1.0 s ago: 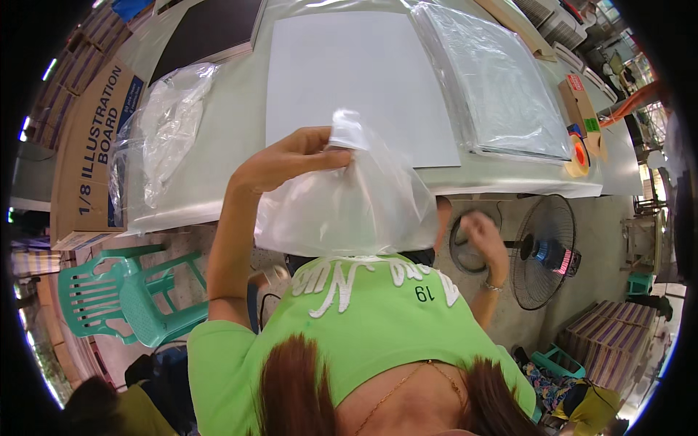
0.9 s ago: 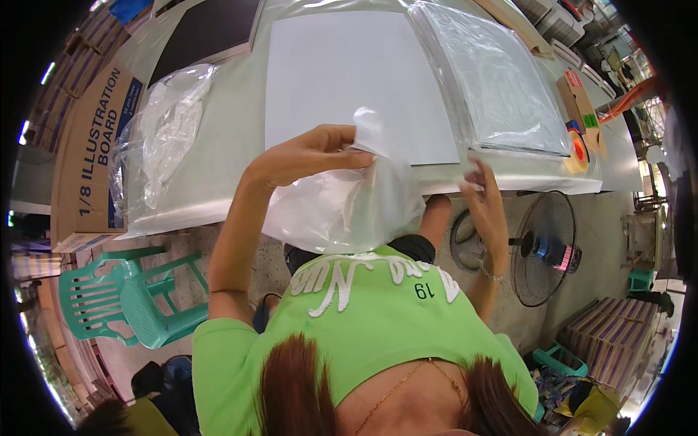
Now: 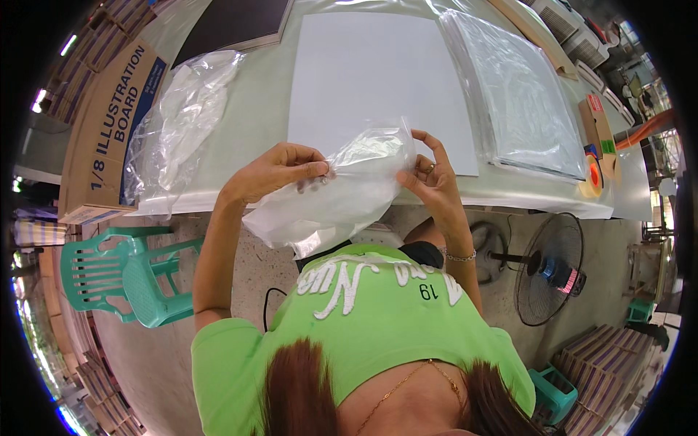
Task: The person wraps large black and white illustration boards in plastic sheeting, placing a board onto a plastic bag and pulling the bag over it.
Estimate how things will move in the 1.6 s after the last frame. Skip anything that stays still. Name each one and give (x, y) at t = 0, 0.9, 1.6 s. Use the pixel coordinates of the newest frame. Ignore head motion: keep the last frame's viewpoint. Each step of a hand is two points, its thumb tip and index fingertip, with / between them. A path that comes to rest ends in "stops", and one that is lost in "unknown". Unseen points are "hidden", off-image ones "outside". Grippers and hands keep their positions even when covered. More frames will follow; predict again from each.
clear plastic bag: (336, 193) (351, 191) (374, 230)
left hand: (330, 167)/(329, 177) (352, 152)/(361, 156) (215, 123)/(227, 119)
right hand: (399, 173)/(413, 135) (411, 184)/(414, 178) (553, 322)/(554, 317)

